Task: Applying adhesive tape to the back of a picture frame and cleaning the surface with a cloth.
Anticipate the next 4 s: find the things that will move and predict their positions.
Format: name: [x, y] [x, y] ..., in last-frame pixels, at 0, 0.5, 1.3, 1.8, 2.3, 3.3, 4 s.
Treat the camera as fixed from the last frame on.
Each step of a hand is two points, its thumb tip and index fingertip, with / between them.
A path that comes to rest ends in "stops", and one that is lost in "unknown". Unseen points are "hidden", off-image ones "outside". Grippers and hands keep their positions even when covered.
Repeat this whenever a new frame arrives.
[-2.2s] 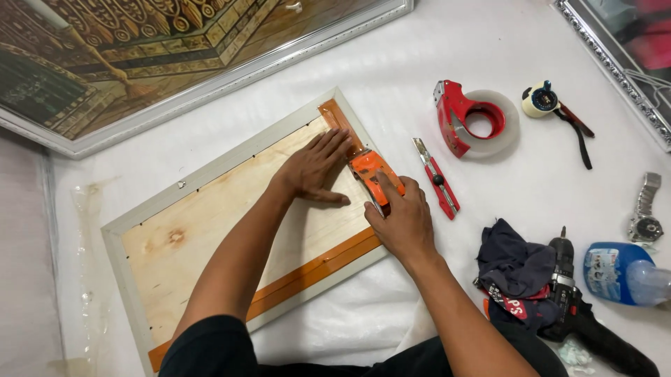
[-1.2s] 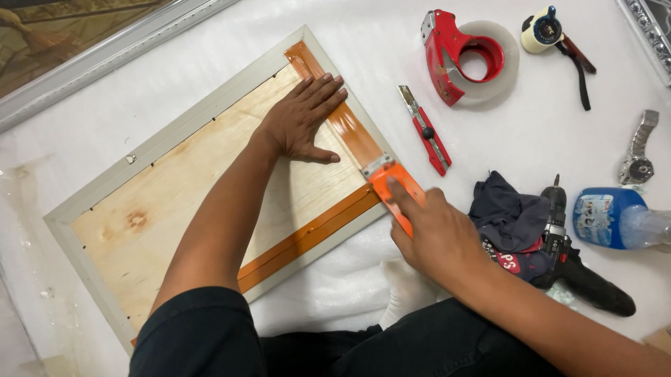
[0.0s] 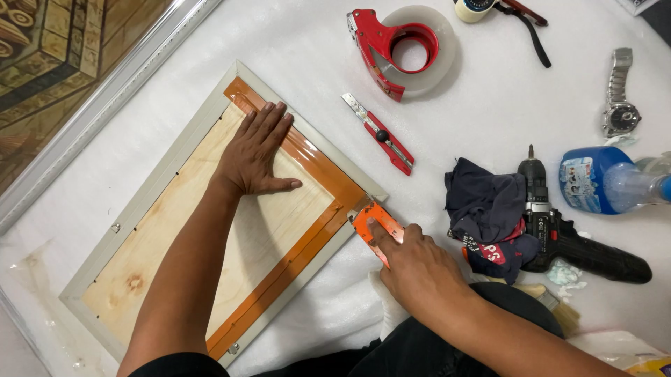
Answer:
orange tape dispenser with brown tape: [379, 229] [379, 230] [382, 227] [385, 224] [396, 223] [399, 221] [400, 219]
left hand: [300, 187]/[291, 113] [301, 188]/[292, 115] [302, 187]/[292, 115] [366, 252]/[360, 176] [373, 224]/[367, 200] [371, 223]/[361, 205] [372, 220]/[354, 195]
right hand: [386, 269]/[376, 224] [388, 268]/[377, 223] [391, 267]/[378, 222] [390, 262]/[382, 229] [391, 261]/[387, 227] [386, 255]/[385, 220] [387, 250]/[387, 215]

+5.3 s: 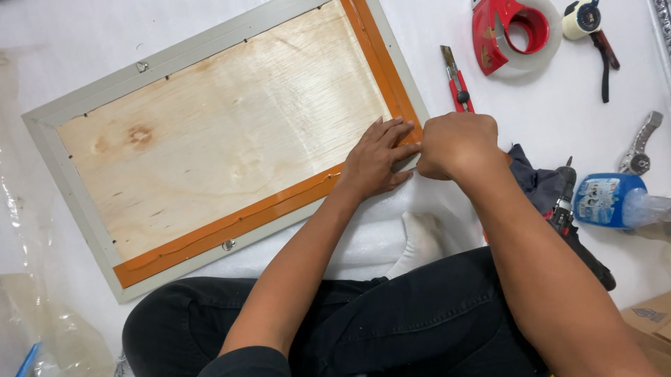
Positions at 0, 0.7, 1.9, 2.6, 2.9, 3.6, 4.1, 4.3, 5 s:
orange tape dispenser with brown tape: [461, 162] [523, 132] [514, 127] stops
dark cloth with red and white print: [535, 183] [535, 183] [438, 104] outside [426, 40] [412, 2] [421, 35] [443, 76] [438, 68]
left hand: [411, 174]/[420, 145] [417, 155]/[414, 117] [392, 214]/[369, 153] [399, 197]/[372, 150] [400, 197]/[379, 149] [403, 192]/[383, 146] [402, 189]/[381, 141] [403, 188]/[381, 138] [398, 183]/[383, 137]
right hand: [443, 165]/[442, 156] [568, 123]/[556, 87] [401, 139]/[402, 105] outside [423, 100]/[400, 76] [360, 28]/outside [403, 87]/[398, 60] [439, 145]/[428, 117] [415, 114]/[413, 76]

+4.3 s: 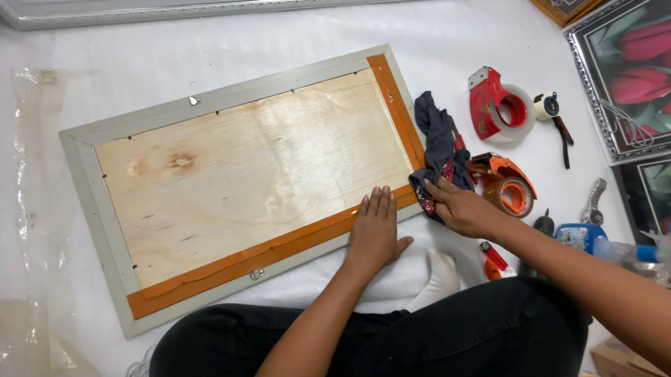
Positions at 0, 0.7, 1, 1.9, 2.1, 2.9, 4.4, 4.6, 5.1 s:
orange tape dispenser with brown tape: [503, 184] [503, 184] [503, 184] [503, 184] [503, 184] [503, 184] [514, 201] [521, 202] [533, 194]
dark cloth with red and white print: [438, 155] [433, 150] [406, 90] [429, 164] [424, 175] [438, 240] [479, 93] stops
left hand: [412, 239]/[392, 196] [408, 234]/[394, 195] [409, 235]/[393, 197] [403, 234]/[387, 197] [423, 254]/[382, 211] [370, 230]/[363, 232] [383, 235]/[387, 234] [396, 240]/[395, 239] [400, 238]/[397, 240]
right hand: [439, 206]/[426, 184] [419, 180]/[415, 152] [391, 115]/[389, 91] [430, 207]/[422, 183] [433, 209]/[432, 203] [451, 252]/[464, 236] [529, 207]/[523, 183] [547, 208]/[543, 193] [562, 197]/[558, 191]

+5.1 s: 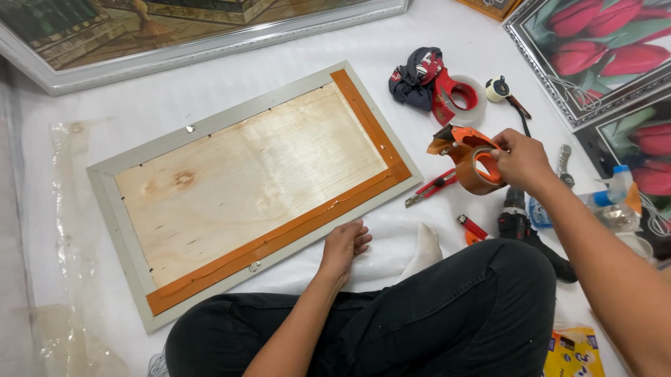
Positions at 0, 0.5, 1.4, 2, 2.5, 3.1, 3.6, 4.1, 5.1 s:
orange tape dispenser with brown tape: [472, 158] [447, 183] [447, 183] [447, 183] [447, 183] [447, 183] [447, 183] [449, 185] [355, 160]
gray picture frame with plywood back: [255, 187] [246, 189] [260, 174] [211, 129] [229, 149] [203, 215] [220, 209] stops
left hand: [360, 221]/[363, 225] [316, 229]/[320, 243] [293, 231]/[307, 255] [93, 178]/[74, 194] [167, 73]/[75, 34] [208, 140]/[161, 127] [225, 152]/[181, 117] [345, 166]/[312, 140] [315, 127]/[302, 122]
right hand: [499, 155]/[495, 151] [420, 143]/[429, 121] [194, 124]/[217, 92] [271, 65]/[296, 42] [290, 232]/[294, 243] [262, 282]/[265, 296] [249, 313]/[254, 328] [452, 181]/[461, 158] [354, 165]/[373, 157]

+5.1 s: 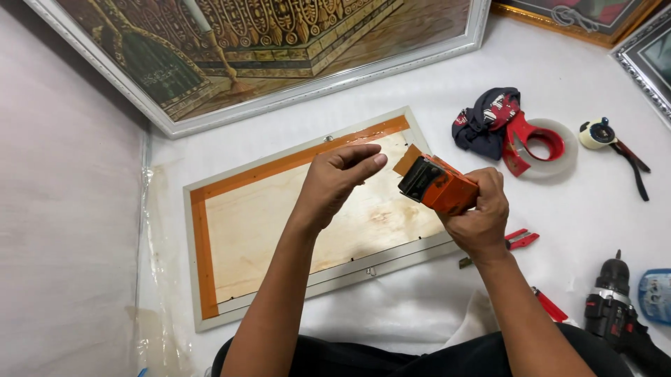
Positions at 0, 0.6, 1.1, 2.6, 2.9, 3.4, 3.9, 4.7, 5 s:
orange tape dispenser with brown tape: [440, 185] [419, 186] [435, 180] [409, 162] stops
left hand: [386, 159]/[380, 149] [387, 153]/[387, 156] [390, 116]/[387, 120] [391, 109]/[388, 107] [391, 109]/[387, 107] [392, 109]/[388, 107] [391, 109]/[387, 108] [394, 111]/[373, 91] [398, 109]/[379, 108]
right hand: [437, 190]/[460, 184] [414, 206]/[441, 184] [437, 204]/[446, 165] [405, 179]/[420, 153] stops

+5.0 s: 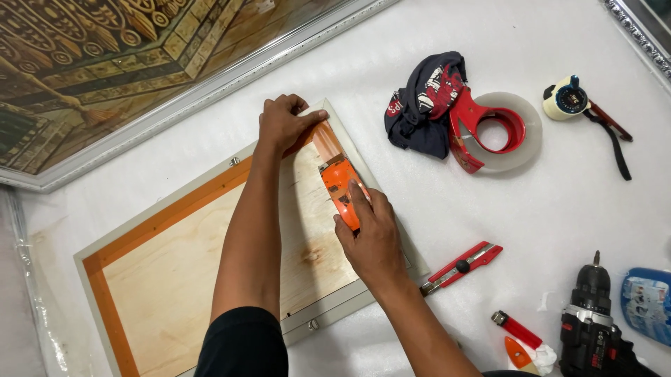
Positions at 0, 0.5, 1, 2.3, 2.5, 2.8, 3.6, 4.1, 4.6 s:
orange tape dispenser with brown tape: [344, 188] [345, 191] [347, 191] [351, 189] [352, 195] [410, 288] [419, 320] [415, 306] [415, 305]
left hand: [326, 115]/[306, 116] [324, 114]/[309, 118] [304, 121]/[303, 104] [329, 211]/[349, 150] stops
right hand: [337, 217]/[351, 181] [340, 216]/[352, 181] [343, 216]/[353, 183] [345, 218]/[348, 182] [350, 222]/[350, 186] [408, 336]/[413, 279] outside/[418, 318] [414, 355]/[412, 301] [413, 356]/[413, 304]

